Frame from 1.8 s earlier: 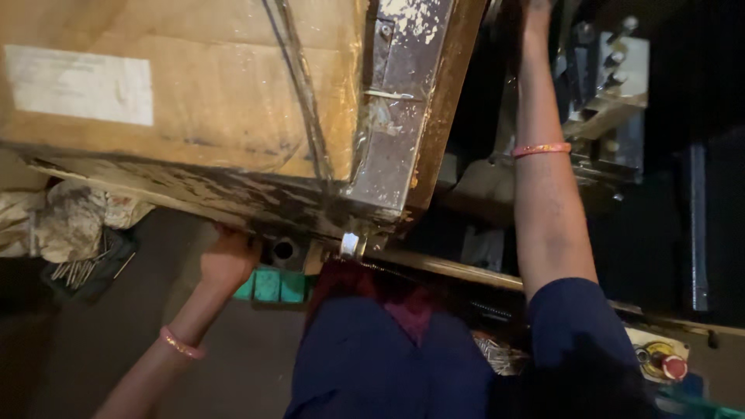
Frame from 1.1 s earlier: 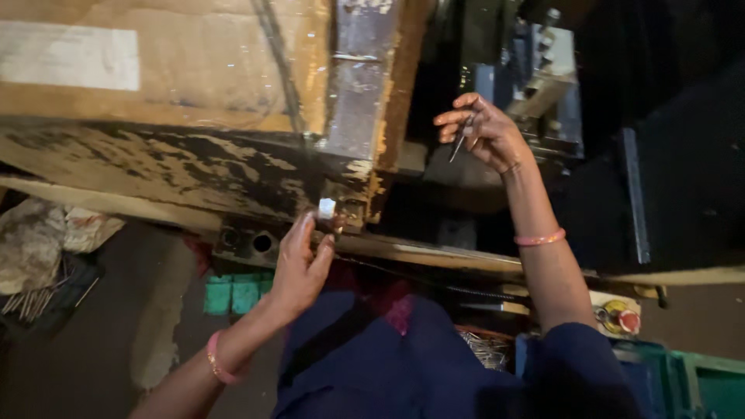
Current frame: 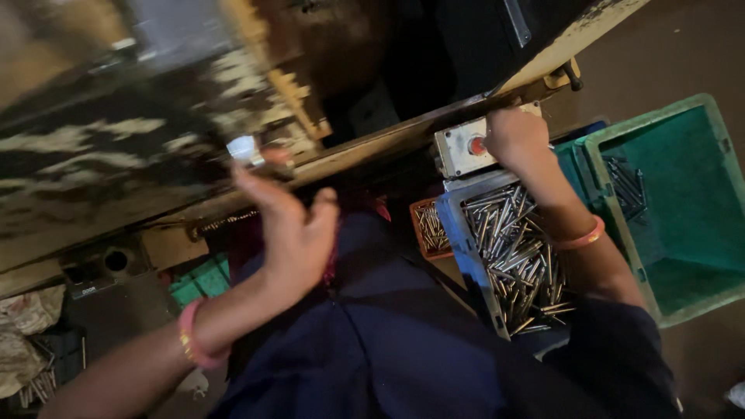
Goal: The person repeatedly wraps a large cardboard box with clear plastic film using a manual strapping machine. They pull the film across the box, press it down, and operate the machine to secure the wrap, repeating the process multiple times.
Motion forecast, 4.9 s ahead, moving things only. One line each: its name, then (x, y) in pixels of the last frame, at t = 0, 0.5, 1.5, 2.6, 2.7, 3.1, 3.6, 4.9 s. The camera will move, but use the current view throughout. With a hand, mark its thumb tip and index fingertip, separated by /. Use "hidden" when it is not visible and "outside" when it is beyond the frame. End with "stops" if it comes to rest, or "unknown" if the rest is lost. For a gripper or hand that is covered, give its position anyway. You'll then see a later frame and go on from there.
sliding machine door with plastic-wrapped cardboard cover: (70, 81) (184, 74) outside stops
left hand: (325, 196)/(236, 174) (486, 154)/(446, 83) outside outside outside outside outside outside
right hand: (488, 139)/(494, 133) (570, 136)/(579, 136) outside outside outside outside outside outside

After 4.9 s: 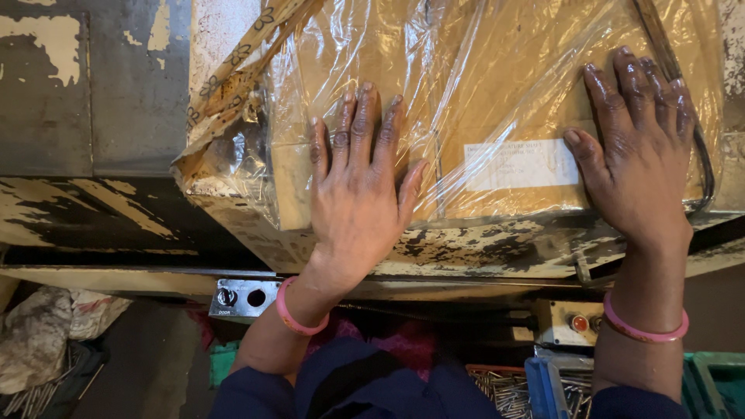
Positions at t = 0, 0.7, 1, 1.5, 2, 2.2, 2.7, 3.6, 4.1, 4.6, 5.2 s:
sliding machine door with plastic-wrapped cardboard cover: (481, 157) (481, 157) (481, 157) (481, 157) (481, 157) (481, 157) (481, 157) (481, 157) (481, 157) (481, 157) (441, 225)

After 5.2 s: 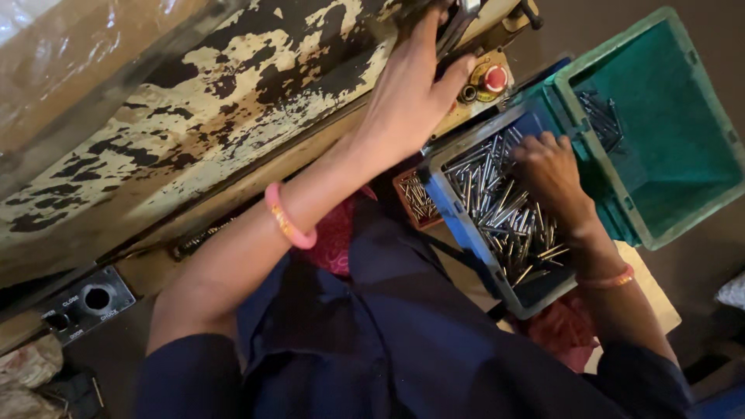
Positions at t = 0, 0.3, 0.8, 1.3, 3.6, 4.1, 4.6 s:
sliding machine door with plastic-wrapped cardboard cover: (175, 81) (188, 85) (129, 95) outside outside stops
slim metal pin: hidden hidden (506, 138) (341, 84) hidden hidden hidden
black rotary switch knob: (57, 320) (57, 320) (57, 320) (57, 320) (119, 305) stops
left hand: (472, 58)/(449, 5) (483, 17)/(486, 28) (467, 18)/(448, 39) (190, 174)/(205, 182) (118, 288)/(110, 289) (125, 289)/(137, 291) (125, 289)/(106, 295)
right hand: (515, 169)/(522, 162) (498, 186)/(494, 182) (494, 143)/(490, 139) (333, 87)/(324, 90) unknown

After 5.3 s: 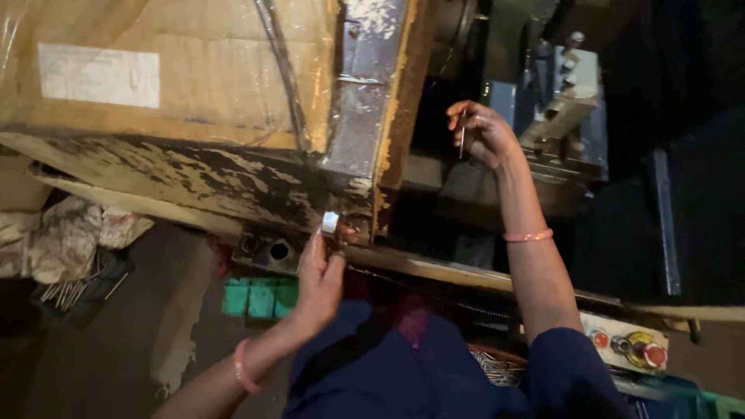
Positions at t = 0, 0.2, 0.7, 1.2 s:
sliding machine door with plastic-wrapped cardboard cover: (140, 93) (134, 85) (268, 111) (461, 200)
slim metal pin: (462, 137) (477, 145) (527, 242) hidden
left hand: (341, 258)/(333, 238) (352, 256)/(321, 229) (376, 273)/(324, 234) (510, 344)/(482, 270)
right hand: (459, 118)/(449, 109) (485, 136)/(473, 121) (516, 225)/(502, 221) outside

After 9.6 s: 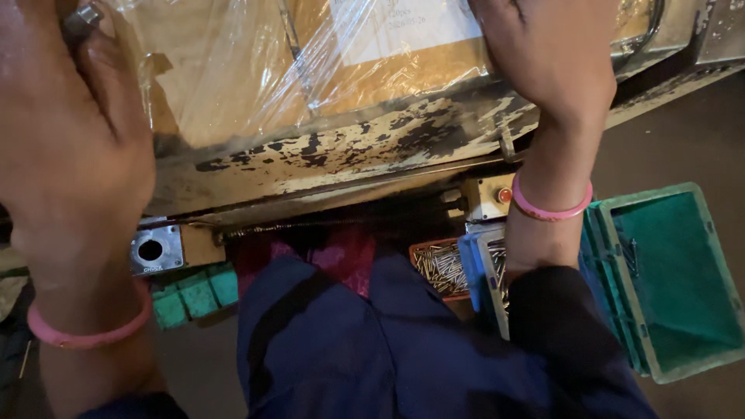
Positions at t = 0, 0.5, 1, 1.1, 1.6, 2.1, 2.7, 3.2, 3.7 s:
sliding machine door with plastic-wrapped cardboard cover: (361, 70) (361, 70) (361, 70) (361, 70) (361, 70) (332, 84) (251, 71) outside outside
slim metal pin: (82, 20) (87, 18) (121, 40) (155, 57) (478, 231) (517, 210) (550, 175) (362, 68) outside
left hand: (75, 88)/(75, 38) (83, 83)/(79, 38) (115, 87)/(83, 6) (154, 86)/outside (485, 235)/(513, 209) (557, 151)/(548, 137) (511, 137)/(492, 151) (246, 179)/(251, 199) (247, 205)/(250, 212)

